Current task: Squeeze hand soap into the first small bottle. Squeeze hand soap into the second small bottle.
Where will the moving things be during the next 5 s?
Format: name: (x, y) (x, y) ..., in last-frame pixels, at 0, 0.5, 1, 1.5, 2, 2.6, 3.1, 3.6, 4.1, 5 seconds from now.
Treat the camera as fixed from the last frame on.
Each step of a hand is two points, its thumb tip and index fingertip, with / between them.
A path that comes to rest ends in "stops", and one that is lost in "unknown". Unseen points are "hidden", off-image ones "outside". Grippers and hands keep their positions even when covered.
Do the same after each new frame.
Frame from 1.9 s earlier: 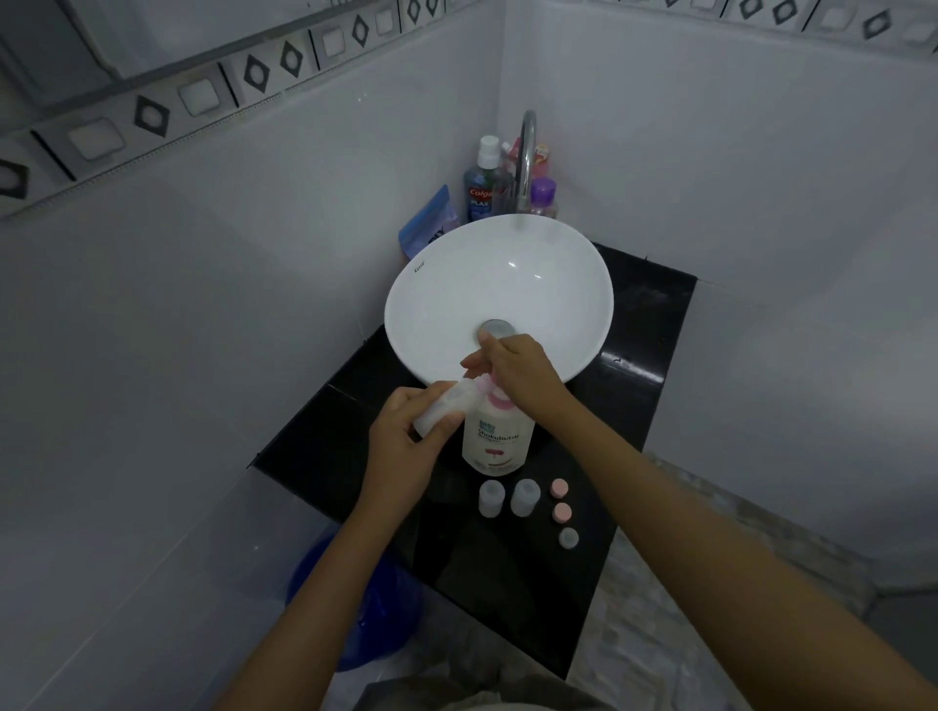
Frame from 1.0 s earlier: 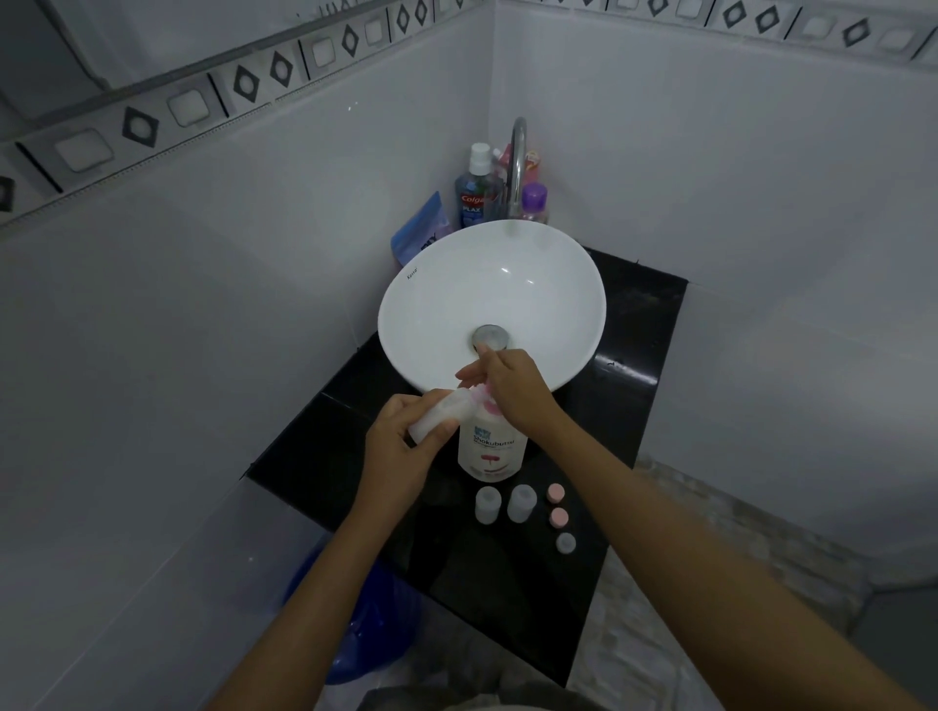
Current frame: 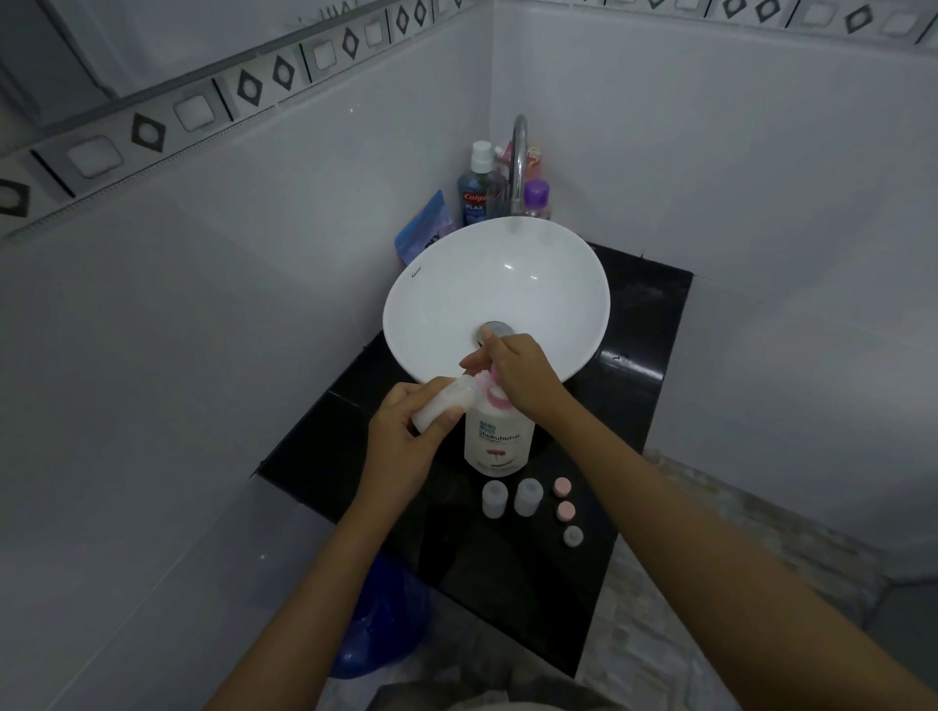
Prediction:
small translucent bottle: (447, 403) (448, 402) (447, 407) (451, 440) (457, 498) stops
small translucent bottle: (494, 498) (494, 498) (494, 498) (494, 498) (494, 498) (492, 493) (455, 413) (452, 407) stops
left hand: (455, 406)/(451, 375) (455, 406)/(449, 375) (459, 419)/(451, 383) (465, 456)/(454, 425) (468, 514)/(463, 486) (503, 499)/(488, 474) (476, 418)/(461, 390) (471, 415)/(453, 378) stops

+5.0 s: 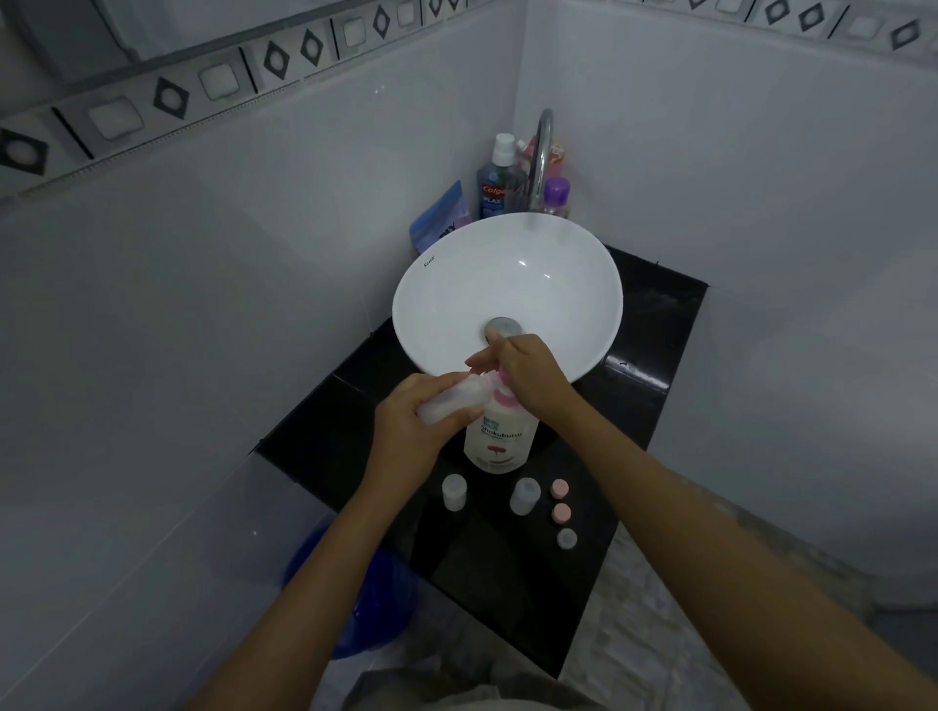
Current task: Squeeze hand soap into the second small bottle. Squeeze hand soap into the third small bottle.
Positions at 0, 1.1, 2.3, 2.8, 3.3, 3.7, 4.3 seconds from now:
small translucent bottle: (454, 399) (455, 401) (457, 400) (471, 435) (486, 494) (488, 492) hidden
left hand: (475, 408)/(461, 369) (477, 410)/(463, 373) (478, 412)/(463, 375) (487, 451)/(475, 423) (492, 499)/(490, 474) (493, 495)/(487, 467) (540, 501)/(513, 461)

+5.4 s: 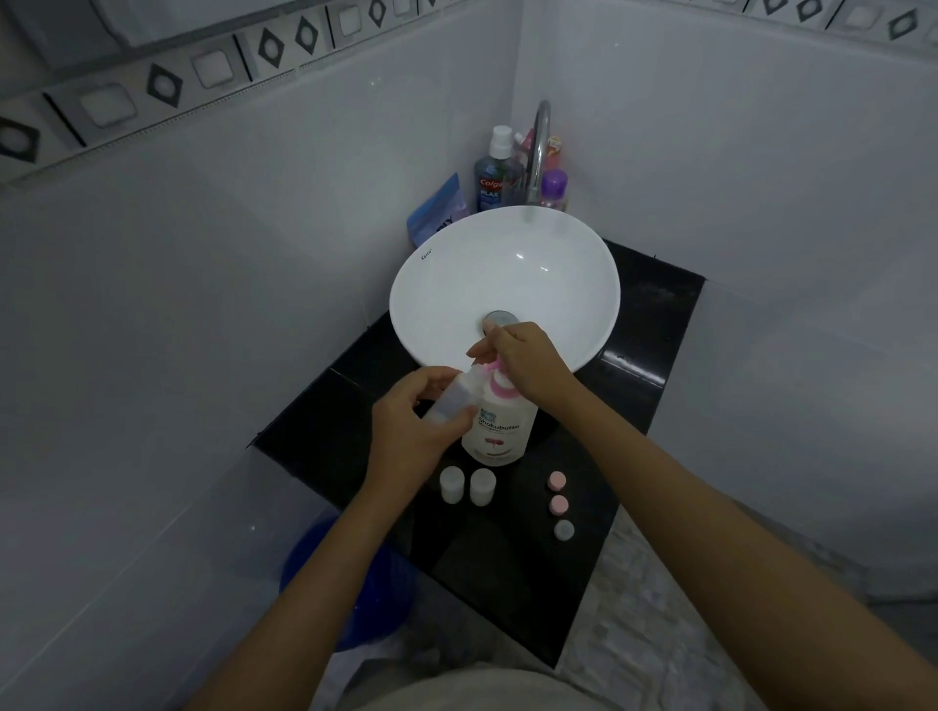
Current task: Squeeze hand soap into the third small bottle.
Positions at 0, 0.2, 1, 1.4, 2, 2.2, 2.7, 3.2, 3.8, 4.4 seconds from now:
right hand: (490, 324)/(470, 355) (492, 323)/(470, 354) (488, 337)/(467, 366) (488, 328)/(467, 364) (486, 331)/(468, 365) (488, 319)/(464, 351) (489, 320)/(463, 349) (485, 318)/(463, 347) (491, 321)/(467, 350) (491, 312)/(470, 336)

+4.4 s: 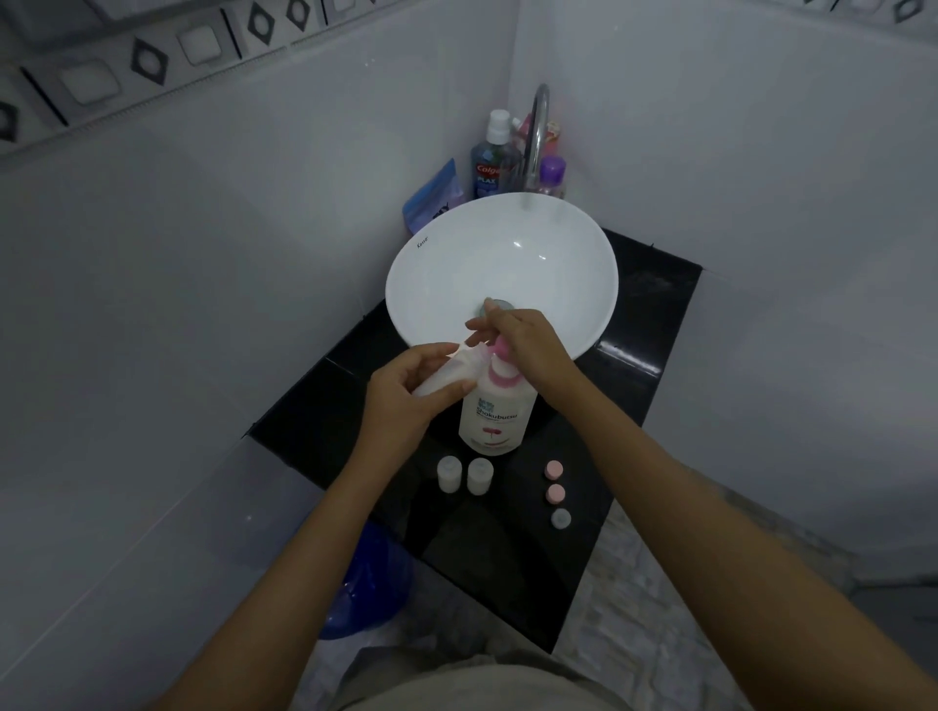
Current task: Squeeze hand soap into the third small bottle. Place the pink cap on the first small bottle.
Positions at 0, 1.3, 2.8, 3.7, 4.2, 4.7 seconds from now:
small translucent bottle: (450, 372) (446, 463) (478, 478) (479, 487) (472, 488) (475, 494)
small pink cap: (553, 469) (553, 471) (529, 472) (531, 485) stops
left hand: (469, 380)/(458, 347) (455, 465)/(453, 434) (495, 487)/(496, 457) (499, 499)/(500, 465) stops
right hand: (489, 301)/(467, 325) (543, 443)/(562, 450) (529, 468)/(525, 449) (532, 462)/(530, 475) (526, 477)/(519, 463) (527, 476)/(522, 474)

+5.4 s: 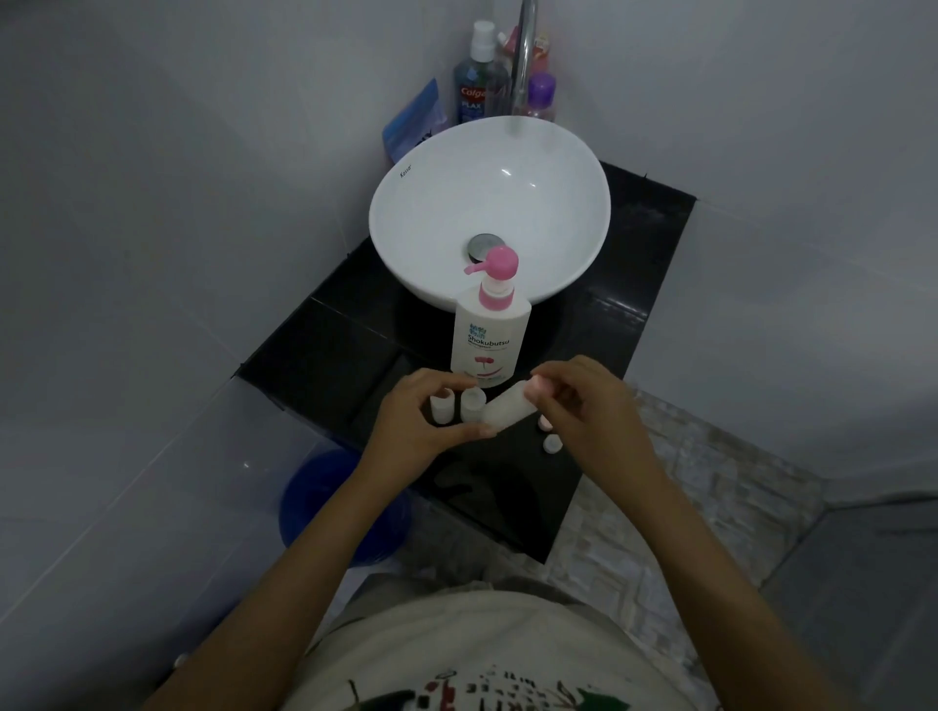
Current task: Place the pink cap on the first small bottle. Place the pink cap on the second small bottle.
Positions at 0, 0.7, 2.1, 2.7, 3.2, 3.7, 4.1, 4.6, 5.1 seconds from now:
small pink cap: (538, 387) (514, 395) (519, 388) hidden hidden hidden hidden hidden hidden
small pink cap: (544, 424) hidden (545, 356) (529, 389) (525, 390) (523, 390) (520, 391) stops
left hand: (491, 432)/(479, 387) (485, 419)/(473, 379) (477, 397)/(479, 365) (492, 412)/(497, 378) (490, 412)/(493, 378) (486, 413)/(490, 380) (486, 413)/(490, 381) (486, 412)/(493, 383) (495, 423)/(494, 391)
right hand: (534, 386)/(531, 373) (513, 402)/(507, 373) (548, 366)/(537, 338) (528, 363)/(528, 397) (527, 370)/(521, 384) (525, 391)/(516, 373) (525, 390)/(515, 379) (524, 379)/(522, 390) (524, 390)/(517, 393)

